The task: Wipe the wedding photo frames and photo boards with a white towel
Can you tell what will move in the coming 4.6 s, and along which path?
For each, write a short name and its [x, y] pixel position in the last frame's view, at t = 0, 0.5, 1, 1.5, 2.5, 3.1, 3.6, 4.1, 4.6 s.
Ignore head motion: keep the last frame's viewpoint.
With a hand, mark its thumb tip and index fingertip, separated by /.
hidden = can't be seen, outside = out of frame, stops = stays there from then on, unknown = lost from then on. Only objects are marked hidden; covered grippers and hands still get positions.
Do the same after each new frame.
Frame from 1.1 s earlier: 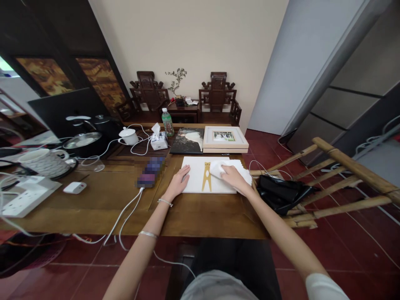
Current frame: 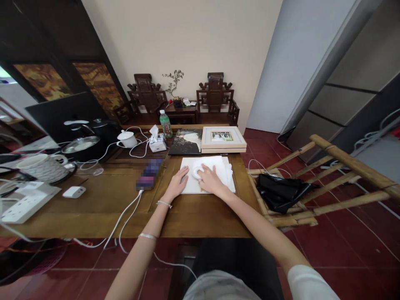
white towel: [212, 171] [213, 184] [208, 179] [206, 168] [200, 170] [205, 162] [204, 160] [227, 174] [228, 173]
left hand: [188, 176]/[191, 169] [189, 176]/[191, 169] [188, 176]/[191, 169] [188, 176]/[192, 169] [180, 169]/[184, 162] [188, 175]/[191, 168] stops
right hand: [201, 180]/[196, 176] [200, 199]/[193, 194] [198, 190]/[192, 185] [195, 182]/[190, 176] [190, 184]/[184, 183] [199, 168]/[196, 167] [198, 160]/[195, 160] [222, 182]/[219, 183] [223, 179]/[221, 181]

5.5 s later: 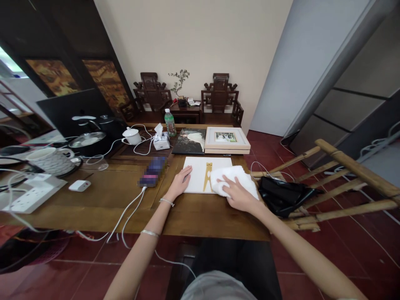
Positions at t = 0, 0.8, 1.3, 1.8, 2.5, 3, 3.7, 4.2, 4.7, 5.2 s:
white towel: [233, 182] [234, 182] [229, 170] [217, 181] [214, 165] [213, 186] [210, 169] [209, 176] [204, 171] [209, 169]
left hand: [191, 175]/[194, 169] [190, 175]/[194, 169] [190, 175]/[194, 169] [191, 175]/[194, 169] [190, 175]/[194, 168] [191, 175]/[194, 169] [191, 175]/[195, 168] [191, 175]/[195, 169] [186, 169]/[188, 161] [191, 174]/[193, 167]
right hand: [232, 198]/[221, 195] [234, 199]/[222, 195] [225, 178]/[217, 176] [211, 196]/[200, 193] [208, 172]/[200, 168] [208, 202]/[196, 200] [205, 182]/[196, 179] [209, 188]/[200, 186] [196, 186]/[188, 183] [207, 178]/[203, 178]

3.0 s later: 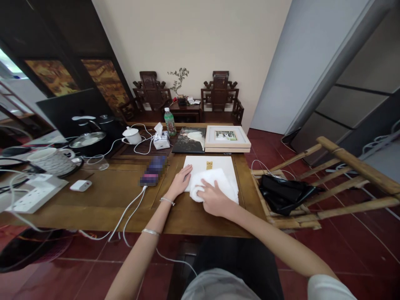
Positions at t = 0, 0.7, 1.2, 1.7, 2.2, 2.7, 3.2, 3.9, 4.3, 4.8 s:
white towel: [213, 185] [210, 168] [210, 175] [204, 170] [210, 168] [199, 159] [232, 162] [233, 171] [232, 164] [237, 185]
left hand: [191, 174]/[195, 168] [191, 174]/[195, 168] [191, 174]/[195, 168] [186, 169]/[188, 160] [191, 173]/[193, 166] stops
right hand: [208, 201]/[197, 199] [205, 181]/[196, 178] [209, 187]/[201, 185] [197, 185]/[189, 182] [208, 177]/[203, 177] [189, 163]/[187, 162] [227, 165]/[222, 165] [230, 177]/[225, 177] [228, 169]/[224, 169] [236, 196]/[229, 198]

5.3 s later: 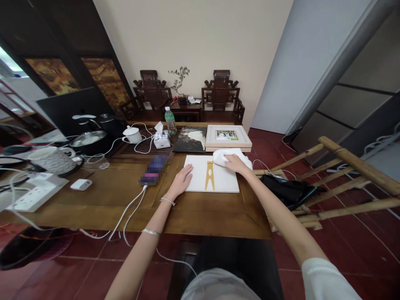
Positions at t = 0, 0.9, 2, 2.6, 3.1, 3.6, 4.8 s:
white towel: [232, 160] [234, 170] [232, 163] [237, 183] [229, 169] [214, 177] [215, 187]
right hand: [229, 163]/[224, 164] [231, 176]/[227, 177] [228, 168]/[223, 169] [235, 192]/[229, 194] [225, 171]/[220, 172] [207, 190]/[198, 187] [207, 200]/[198, 199]

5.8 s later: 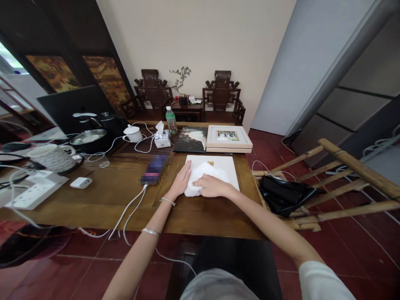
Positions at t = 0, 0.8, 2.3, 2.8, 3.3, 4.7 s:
white towel: [207, 179] [205, 158] [234, 171] [235, 174] [233, 167] [216, 183]
right hand: [203, 189]/[198, 193] [194, 157]/[193, 155] [231, 179]/[227, 180] [235, 181]/[231, 183] [230, 176]/[224, 175] [211, 199]/[199, 197]

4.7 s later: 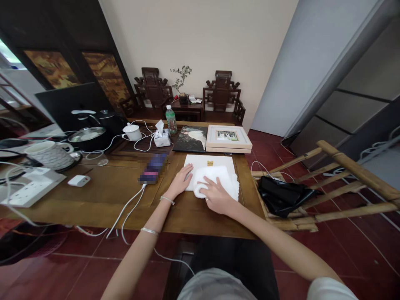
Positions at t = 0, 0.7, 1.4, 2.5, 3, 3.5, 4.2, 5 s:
white towel: [216, 182] [212, 175] [239, 175] hidden [258, 164] [240, 179] [236, 177] [236, 177]
white wedding photo board with yellow stand: [209, 172] [209, 172] [209, 173] [219, 176] [207, 180] [192, 160] [190, 134] [194, 126]
left hand: [192, 174]/[195, 167] [187, 172]/[186, 164] [183, 165]/[189, 165] [200, 191]/[203, 187] [191, 197]/[190, 183] [181, 177]/[181, 169] [186, 144]/[186, 139] [185, 145]/[184, 148]
right hand: [210, 199]/[198, 196] [214, 191]/[205, 192] [230, 184]/[226, 182] unknown

